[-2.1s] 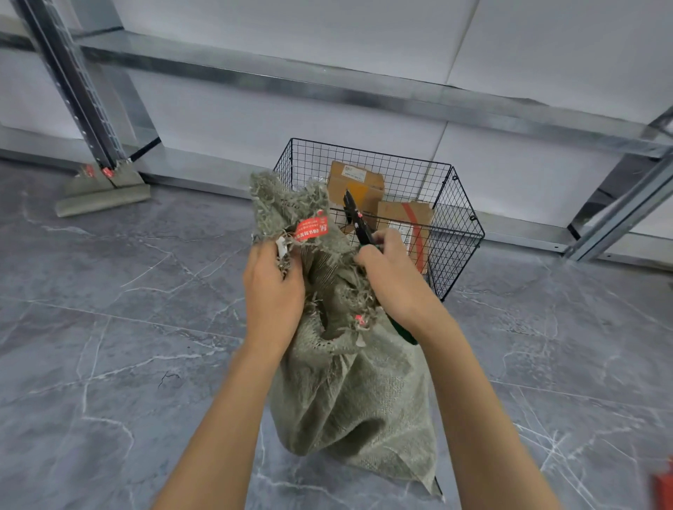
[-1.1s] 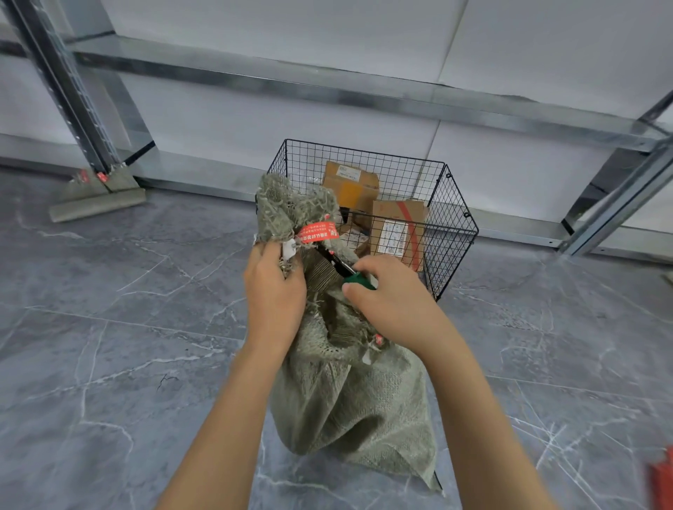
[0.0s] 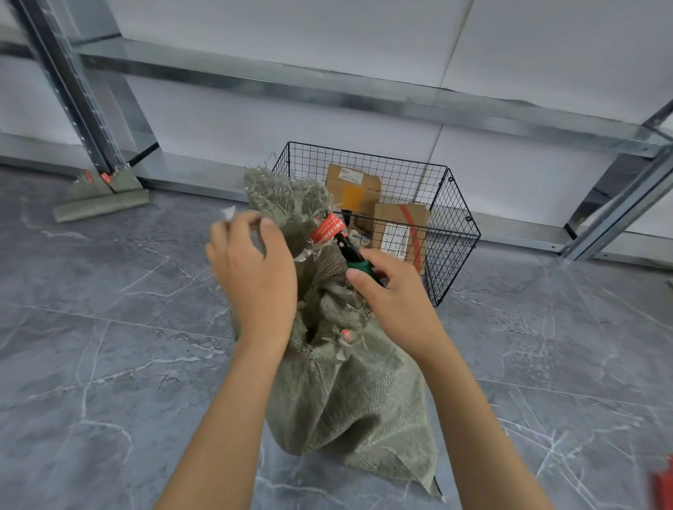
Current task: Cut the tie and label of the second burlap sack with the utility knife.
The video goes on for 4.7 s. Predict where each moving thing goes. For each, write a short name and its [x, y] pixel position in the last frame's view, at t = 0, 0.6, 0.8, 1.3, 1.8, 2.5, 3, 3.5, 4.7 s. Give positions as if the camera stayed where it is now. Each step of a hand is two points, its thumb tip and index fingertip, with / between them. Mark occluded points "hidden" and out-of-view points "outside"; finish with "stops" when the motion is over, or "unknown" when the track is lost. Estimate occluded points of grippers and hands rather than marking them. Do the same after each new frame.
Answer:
green woven burlap sack: [336, 352] [330, 356] [333, 349] [333, 353] [339, 353] [343, 372] [348, 379] [351, 377] [376, 387]
green and black utility knife: [364, 270] [370, 271] [373, 270] [373, 270] [383, 274] [373, 290] [371, 300] [392, 277] [463, 311]
left hand: [264, 218]/[270, 221] [295, 176]/[306, 163] [317, 200]/[333, 182] [341, 198]/[340, 213] [339, 212]/[341, 215] [354, 239]/[358, 251] [336, 246]/[346, 248] [337, 259]/[345, 265] [410, 310]/[416, 290]
right hand: [352, 267]/[341, 268] [355, 271]/[345, 268] [358, 271]/[349, 271] [357, 270]/[349, 275] [363, 272]/[363, 249] [353, 279]/[342, 280] [352, 289]/[341, 294] [373, 260]/[361, 258] [443, 292]/[439, 297]

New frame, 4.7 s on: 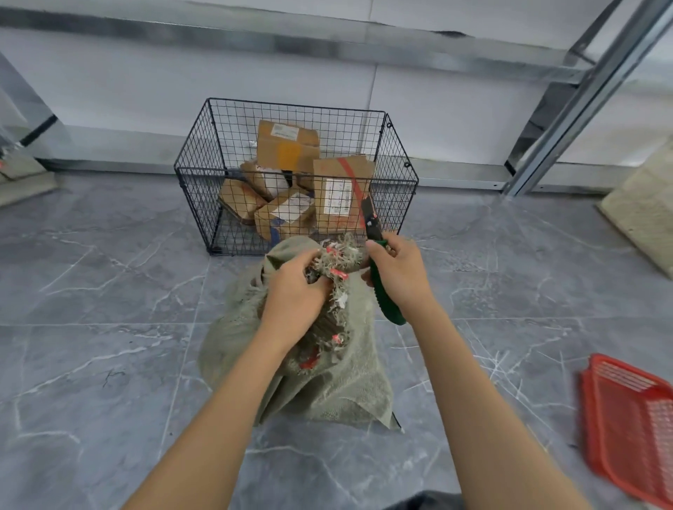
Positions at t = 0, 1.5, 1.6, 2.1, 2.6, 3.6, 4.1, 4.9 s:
green woven burlap sack: [310, 347] [320, 317] [319, 316] [311, 322] [320, 340] [266, 350] [267, 354] [274, 346]
green and black utility knife: [380, 258] [464, 371] [463, 371] [437, 428] stops
left hand: [336, 265]/[340, 243] [366, 328]/[367, 315] [366, 327]/[367, 314] [358, 319]/[358, 305] [325, 258]/[328, 242] [219, 245]/[234, 246] [247, 324]/[229, 255] [243, 264]/[246, 275]
right hand: [371, 242]/[366, 247] [454, 393]/[461, 390] [455, 394]/[461, 392] [448, 358]/[456, 352] [363, 262]/[367, 255] [246, 272]/[238, 254] [242, 267]/[255, 279] [233, 311]/[241, 245]

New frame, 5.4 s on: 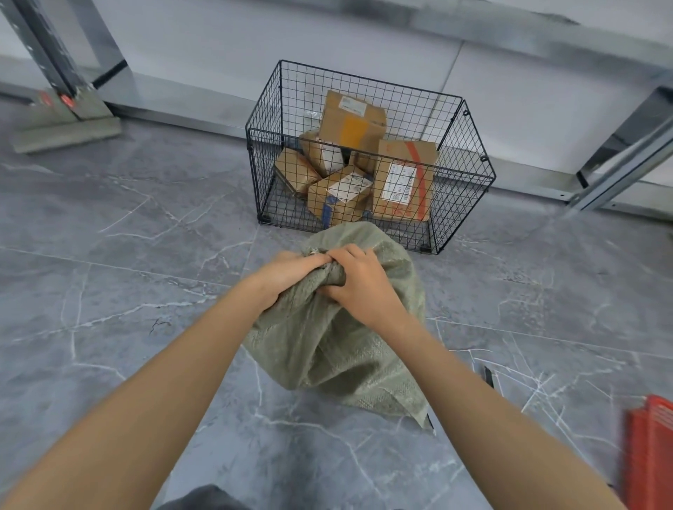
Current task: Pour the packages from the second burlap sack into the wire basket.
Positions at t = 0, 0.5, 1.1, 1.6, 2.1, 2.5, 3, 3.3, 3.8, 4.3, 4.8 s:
green woven burlap sack: [339, 328] [356, 315] [392, 289] [399, 273] [398, 274] [396, 277] [398, 275] [400, 265] [397, 262] [405, 245] [461, 123]
left hand: [331, 252]/[324, 270] [286, 219]/[277, 253] [302, 223]/[309, 240] [330, 324]/[330, 323] [362, 390]/[364, 391] [392, 400]/[384, 411] [367, 387]/[365, 382] [354, 368]/[352, 355] [345, 361]/[347, 353] [342, 340]/[347, 332] [321, 253]/[299, 249]
right hand: [319, 285]/[323, 252] [347, 239]/[364, 255] [430, 197]/[434, 220] [470, 209]/[466, 220] [455, 213]/[449, 221] [466, 218]/[458, 228] [475, 220]/[465, 232] [464, 224]/[461, 231] [456, 227]/[458, 233] [457, 214]/[458, 226] [574, 56]/[571, 88]

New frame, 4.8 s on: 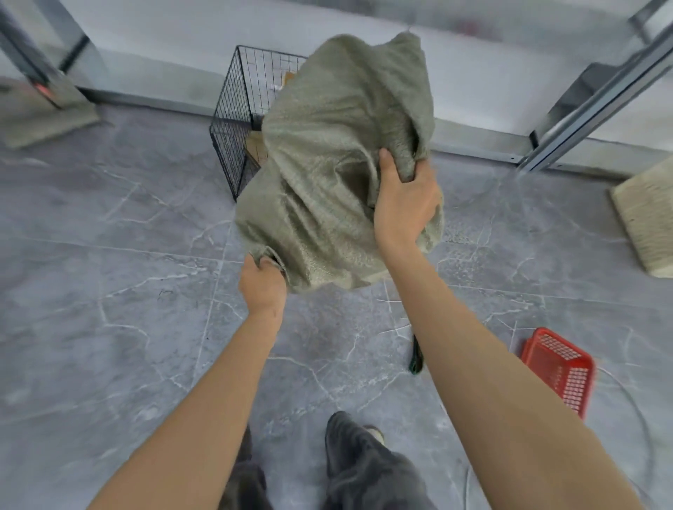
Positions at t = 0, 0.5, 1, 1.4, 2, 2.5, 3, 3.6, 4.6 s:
green woven burlap sack: [339, 174] outside hidden hidden hidden outside outside outside outside
left hand: [259, 257]/[249, 251] outside unknown

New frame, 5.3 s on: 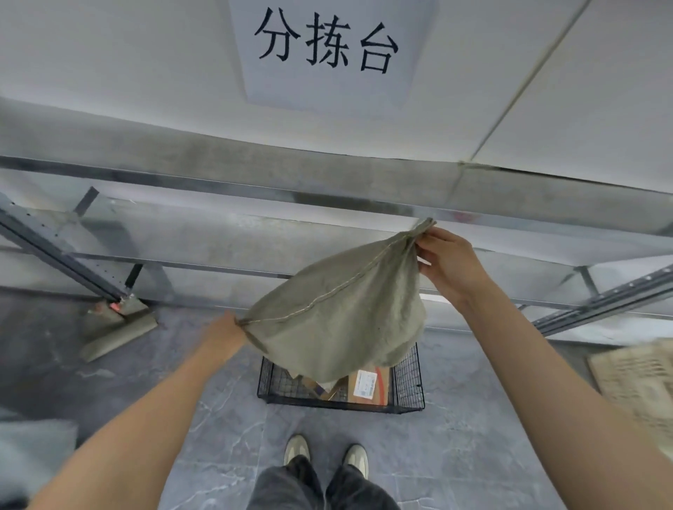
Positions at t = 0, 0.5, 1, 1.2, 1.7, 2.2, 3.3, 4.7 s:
green woven burlap sack: [342, 310] [370, 295] [383, 280] [388, 263] [400, 271] [393, 285] [375, 235] [407, 267]
left hand: [236, 328]/[237, 334] [264, 222]/[260, 229] [280, 179]/[273, 190] [269, 158]/[267, 168] [266, 151]/[260, 159] [255, 145]/[257, 152] [256, 136]/[258, 139] [314, 138]/[314, 117]
right hand: [416, 241]/[406, 234] [511, 260]/[497, 251] [542, 223]/[532, 218] [544, 217]/[532, 211] [565, 210]/[553, 202] [565, 186]/[571, 182] [526, 177]/[539, 194] [488, 148]/[485, 129]

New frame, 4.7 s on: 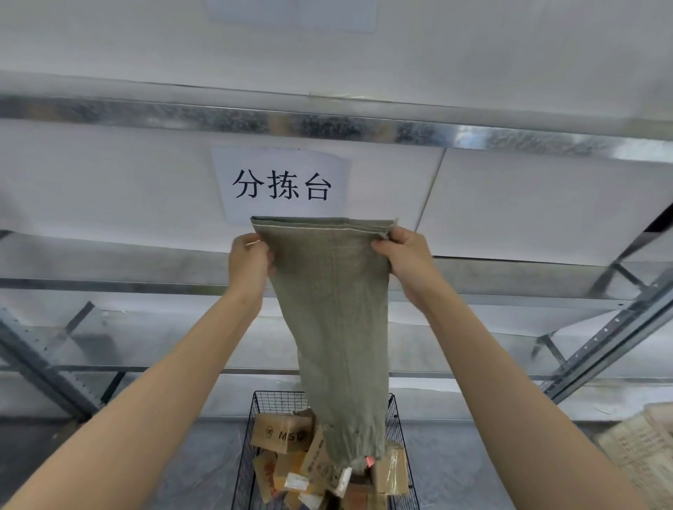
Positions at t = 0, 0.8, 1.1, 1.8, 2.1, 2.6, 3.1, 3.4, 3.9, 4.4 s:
green woven burlap sack: [334, 331] [331, 303] [331, 300] [332, 319] [330, 303] [311, 322] [316, 327] [317, 314] [316, 305] [318, 339]
left hand: [263, 247]/[263, 234] [292, 225]/[303, 229] [278, 215]/[269, 213] [289, 245]/[279, 250] [283, 224]/[274, 235] [253, 202]/[266, 202] [286, 260]/[280, 225] [271, 265]/[275, 238] [271, 254]/[267, 249] [269, 240]/[268, 244]
right hand: [373, 244]/[362, 233] [418, 263]/[407, 249] [415, 244]/[429, 239] [404, 245]/[403, 252] [400, 229]/[404, 243] [400, 225]/[398, 225] [379, 258]/[370, 228] [370, 272]/[367, 240] [384, 252]/[391, 260] [392, 245]/[391, 241]

